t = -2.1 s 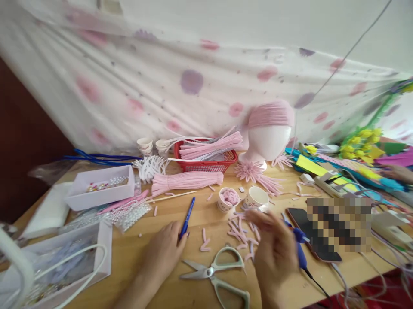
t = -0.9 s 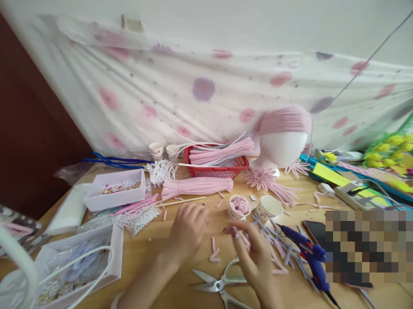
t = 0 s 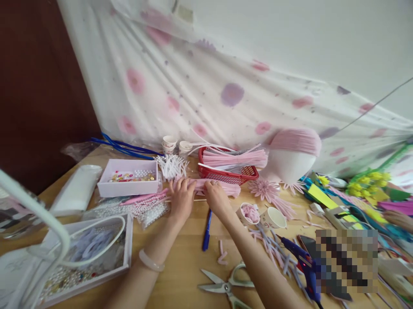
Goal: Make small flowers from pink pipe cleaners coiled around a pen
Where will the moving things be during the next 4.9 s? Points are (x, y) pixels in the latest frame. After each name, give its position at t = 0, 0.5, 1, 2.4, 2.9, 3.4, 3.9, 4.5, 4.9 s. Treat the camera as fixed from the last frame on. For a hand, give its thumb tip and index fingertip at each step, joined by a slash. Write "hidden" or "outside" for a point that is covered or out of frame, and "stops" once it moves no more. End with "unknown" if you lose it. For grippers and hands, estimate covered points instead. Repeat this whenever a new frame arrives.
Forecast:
bundle of pink pipe cleaners: (205, 187) (201, 187) (213, 193) (226, 196) (239, 209) (263, 213) (274, 206) (265, 184) (270, 181)
left hand: (192, 190)/(198, 183) (182, 192)/(181, 176) (176, 212)/(185, 203) (223, 195)/(214, 199) (228, 211)/(226, 210) (245, 242)/(227, 263) (255, 252)/(242, 274) (240, 222)/(241, 253) (220, 195)/(200, 231)
right hand: (209, 190)/(204, 191) (203, 193)/(201, 181) (205, 196)/(203, 185) (222, 201)/(218, 192) (231, 200)/(224, 189) (244, 215)/(240, 218) (257, 194)/(247, 199) (252, 175)/(245, 175) (257, 171)/(251, 171)

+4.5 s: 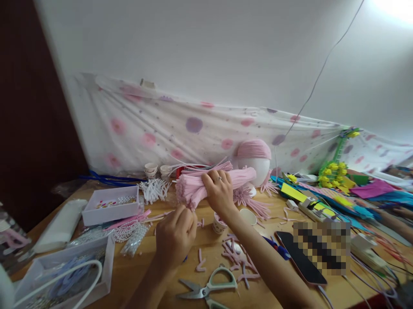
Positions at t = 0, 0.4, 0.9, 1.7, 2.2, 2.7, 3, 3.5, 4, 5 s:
bundle of pink pipe cleaners: (216, 185) (221, 182) (220, 169) (228, 189) (242, 144) (219, 179) (215, 173) (221, 169) (187, 200) (188, 206)
left hand: (190, 212)/(189, 233) (171, 194)/(155, 220) (182, 176)/(172, 192) (157, 170)/(164, 166) (171, 184)/(172, 173) (204, 212)/(203, 218) (191, 206)/(189, 220) (170, 201)/(171, 213) (168, 230)/(167, 246) (184, 247)/(186, 262)
right hand: (204, 179)/(201, 181) (209, 175)/(206, 177) (199, 167)/(197, 167) (206, 180)/(203, 177) (225, 140)/(228, 137) (215, 150)/(221, 150) (216, 148)/(222, 152) (230, 146)/(230, 151) (176, 209)/(168, 199) (188, 249)/(185, 250)

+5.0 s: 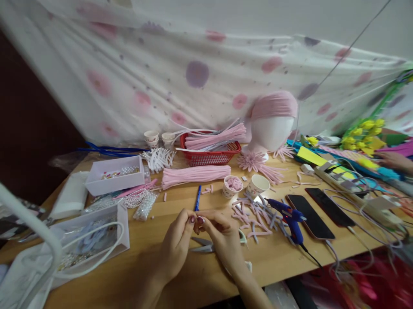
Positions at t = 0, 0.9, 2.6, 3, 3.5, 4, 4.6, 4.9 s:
blue pen: (198, 199) (198, 199) (198, 199) (198, 199) (198, 199) (190, 193) (193, 199) (189, 197)
single pink pipe cleaner: (181, 184) (181, 184) (181, 184) (181, 184) (186, 182) (189, 174) (183, 214) (183, 204)
left hand: (195, 216)/(198, 229) (199, 224)/(199, 229) (194, 218)/(199, 224) (178, 189)/(183, 182) (180, 190)/(183, 186) (185, 200)/(187, 202) (191, 204)/(190, 206) (186, 203)/(185, 201)
right hand: (199, 218)/(195, 218) (204, 225)/(202, 230) unknown

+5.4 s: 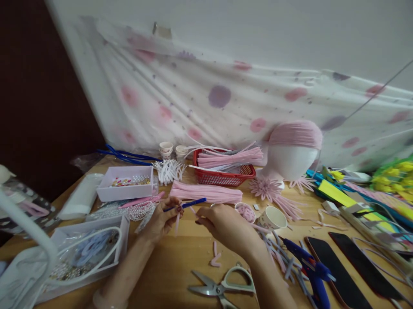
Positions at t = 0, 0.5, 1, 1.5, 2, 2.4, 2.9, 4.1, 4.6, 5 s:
blue pen: (185, 205) (192, 217) (199, 219) (204, 225) (194, 238) (202, 242) (203, 237) (199, 240) (198, 255) (204, 246)
single pink pipe cleaner: (183, 206) (193, 217) (196, 218) (204, 224) (202, 236) (209, 241) (203, 238) (198, 242) (200, 256) (200, 249)
left hand: (185, 210)/(179, 202) (198, 224)/(195, 214) (198, 226)/(193, 214) (202, 227)/(201, 215) (202, 242)/(197, 237) (211, 246)/(204, 243) (205, 244)/(197, 240) (199, 246)/(197, 239) (202, 258)/(201, 256) (199, 253)/(197, 247)
right hand: (200, 218)/(200, 225) (206, 214)/(204, 224) (217, 216)/(210, 221) (218, 229)/(212, 236) (214, 232)/(213, 246) (219, 234)/(209, 235) (223, 232)/(216, 227) (221, 259)/(210, 257) (222, 249)/(218, 252) (210, 245)/(206, 258)

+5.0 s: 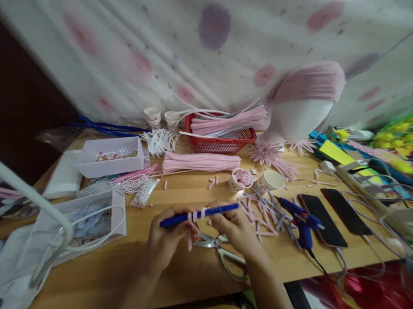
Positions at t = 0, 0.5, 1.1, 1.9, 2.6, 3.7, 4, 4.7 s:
blue pen: (199, 215) (196, 212) (203, 213) (198, 211) (199, 214) (196, 211) (198, 217) (204, 225)
single pink pipe cleaner: (196, 215) (197, 211) (200, 213) (197, 212) (199, 215) (196, 211) (199, 218) (201, 226)
left hand: (194, 221)/(193, 214) (193, 213)/(192, 208) (200, 216)/(198, 211) (196, 214)/(196, 208) (198, 218)/(194, 211) (196, 217)/(193, 207) (200, 222)/(198, 214) (204, 230)/(207, 222)
right hand: (206, 212)/(202, 223) (213, 224)/(207, 237) (208, 210)/(205, 213) (212, 226)/(201, 225) (215, 228)/(207, 226) (205, 220)/(202, 233) (208, 229)/(213, 245) (211, 239)/(205, 252)

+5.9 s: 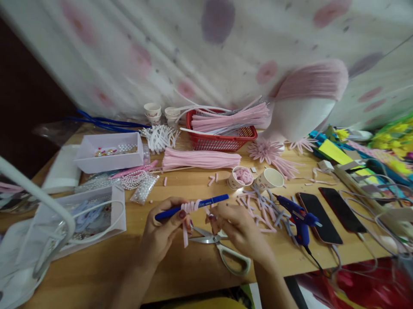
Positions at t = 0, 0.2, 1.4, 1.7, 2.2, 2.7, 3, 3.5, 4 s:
blue pen: (192, 206) (194, 211) (208, 216) (204, 216) (205, 217) (207, 215) (207, 217) (203, 215) (203, 214)
single pink pipe cleaner: (190, 208) (195, 211) (208, 216) (205, 215) (205, 218) (209, 215) (208, 215) (205, 214) (205, 213)
left hand: (187, 212)/(188, 206) (191, 213)/(190, 208) (206, 222)/(201, 214) (204, 219)/(196, 215) (204, 221)/(200, 218) (207, 222)/(204, 221) (199, 221)/(205, 220) (200, 219)/(199, 212) (200, 219)/(203, 212)
right hand: (214, 213)/(213, 230) (204, 230)/(207, 253) (215, 214)/(207, 220) (214, 211)/(211, 229) (216, 212)/(213, 233) (217, 206)/(211, 214) (217, 202)/(216, 219) stops

